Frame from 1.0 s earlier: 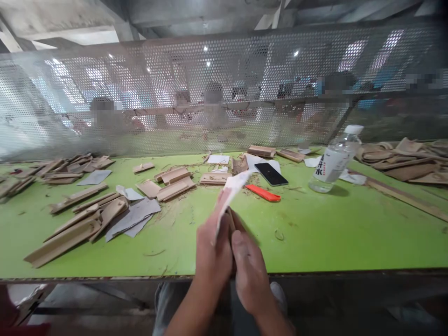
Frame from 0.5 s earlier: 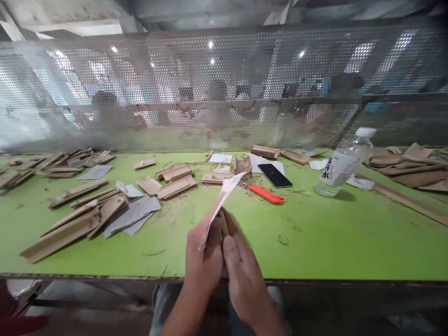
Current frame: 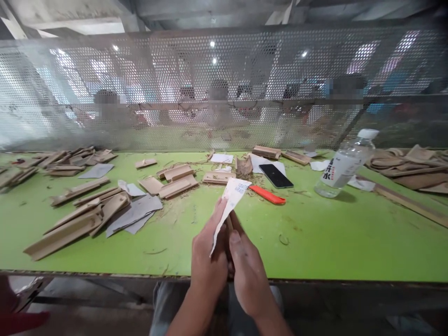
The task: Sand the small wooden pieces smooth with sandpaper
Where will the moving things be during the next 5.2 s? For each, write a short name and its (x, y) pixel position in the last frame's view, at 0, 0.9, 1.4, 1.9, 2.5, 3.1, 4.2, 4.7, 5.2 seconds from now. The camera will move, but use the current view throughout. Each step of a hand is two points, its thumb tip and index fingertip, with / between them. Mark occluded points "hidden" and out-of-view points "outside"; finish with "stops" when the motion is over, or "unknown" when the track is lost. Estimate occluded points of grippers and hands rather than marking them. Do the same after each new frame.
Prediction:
sandpaper sheet with printed white back: (230, 203) (237, 209) (238, 206) (228, 198) (229, 204) (205, 202) (226, 204) (234, 202) (192, 198)
small curved bamboo piece: (230, 231) (237, 242) (237, 244) (234, 229) (236, 226) (244, 229) (228, 241) (231, 240) (239, 237)
left hand: (225, 220)/(233, 208) (231, 219)/(236, 206) (237, 228)/(241, 206) (234, 217)/(242, 211) (230, 216)/(236, 238) (211, 214)/(214, 233) (228, 225)/(227, 199) (230, 222)/(233, 198) (195, 212)/(200, 203)
right hand: (235, 231)/(228, 206) (238, 228)/(230, 206) (241, 223)/(232, 205) (241, 227)/(232, 206) (235, 233)/(232, 206) (251, 217)/(229, 230) (230, 236)/(217, 229) (231, 234)/(222, 223) (251, 225)/(224, 236)

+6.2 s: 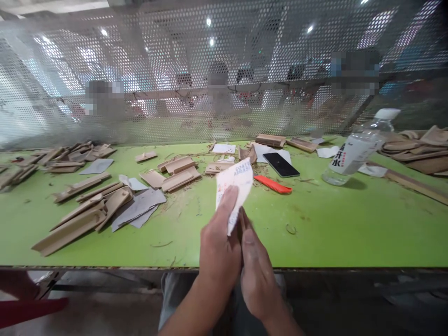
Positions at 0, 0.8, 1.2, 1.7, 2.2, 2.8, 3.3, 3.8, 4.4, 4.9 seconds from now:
sandpaper sheet with printed white back: (234, 189) (235, 200) (202, 205) (226, 192) (227, 188) (232, 200) (232, 192) (225, 183) (183, 201) (201, 201)
small curved bamboo piece: (242, 227) (246, 240) (255, 230) (234, 232) (237, 227) (241, 231) (240, 223) (234, 224) (237, 206) (243, 219)
left hand: (237, 220)/(237, 192) (239, 229)/(238, 201) (191, 208)/(200, 209) (226, 215)/(228, 198) (235, 218)/(237, 192) (236, 220)/(237, 194) (235, 219)/(237, 193) (235, 214)/(240, 195) (183, 204)/(191, 212) (197, 199)/(208, 212)
right hand: (243, 234)/(236, 207) (246, 228)/(235, 208) (266, 214)/(249, 245) (243, 224)/(221, 230) (240, 231)/(229, 210) (242, 227)/(230, 211) (242, 225)/(232, 208) (242, 224)/(229, 207) (239, 208)/(233, 201) (252, 202)/(233, 231)

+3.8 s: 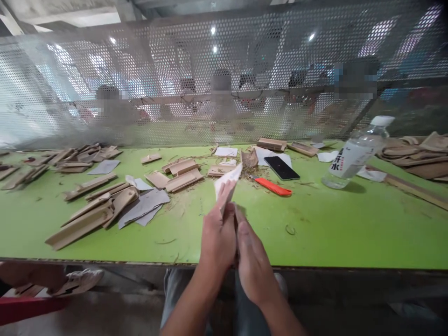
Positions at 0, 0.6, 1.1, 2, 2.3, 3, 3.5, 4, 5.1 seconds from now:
sandpaper sheet with printed white back: (227, 185) (188, 201) (205, 201) (229, 201) (232, 200) (235, 200) (236, 202) (239, 200) (226, 192)
small curved bamboo piece: (236, 224) (239, 206) (245, 218) (244, 227) (246, 229) (245, 231) (244, 231) (255, 235) (250, 224)
left hand: (236, 214)/(242, 196) (188, 203)/(195, 212) (202, 198)/(211, 211) (230, 204)/(230, 206) (234, 202)/(232, 213) (240, 201)/(236, 214) (241, 203)/(243, 222) (245, 225)/(244, 194) (219, 193)/(222, 188)
right hand: (243, 223)/(231, 207) (241, 208)/(234, 202) (252, 202)/(234, 230) (249, 212)/(239, 242) (252, 211)/(233, 240) (250, 215)/(236, 248) (252, 224)/(244, 253) (242, 217)/(239, 198) (253, 215)/(244, 202)

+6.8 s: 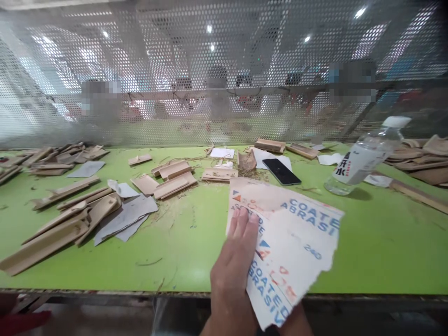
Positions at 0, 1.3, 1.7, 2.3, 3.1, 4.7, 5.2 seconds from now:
sandpaper sheet with printed white back: (280, 243) hidden (192, 207) (198, 208) (207, 211) (213, 212) (212, 223)
small curved bamboo piece: hidden (270, 244) (269, 246) (245, 253) (222, 229) (259, 226) (257, 227)

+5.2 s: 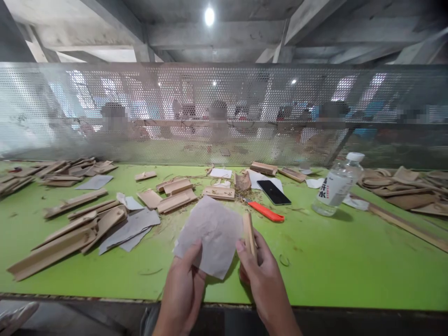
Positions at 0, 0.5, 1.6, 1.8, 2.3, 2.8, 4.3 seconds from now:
sandpaper sheet with printed white back: (211, 235) (212, 244) (183, 181) (189, 185) (184, 188) (226, 230) hidden
small curved bamboo piece: (251, 240) (250, 241) (248, 241) (249, 241) (249, 241) hidden (245, 233)
left hand: (202, 238)/(203, 227) (205, 230)/(205, 244) (195, 198)/(195, 188) (194, 196)/(194, 187) (192, 197)/(199, 191) (223, 227)/(225, 208) unknown

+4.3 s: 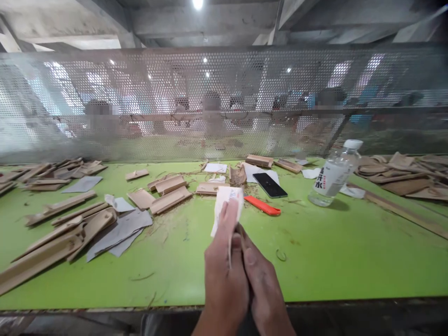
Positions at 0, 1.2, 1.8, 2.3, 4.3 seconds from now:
sandpaper sheet with printed white back: hidden (228, 217) (237, 201) (240, 210) (252, 232)
small curved bamboo piece: (239, 233) (239, 247) (250, 249) hidden hidden

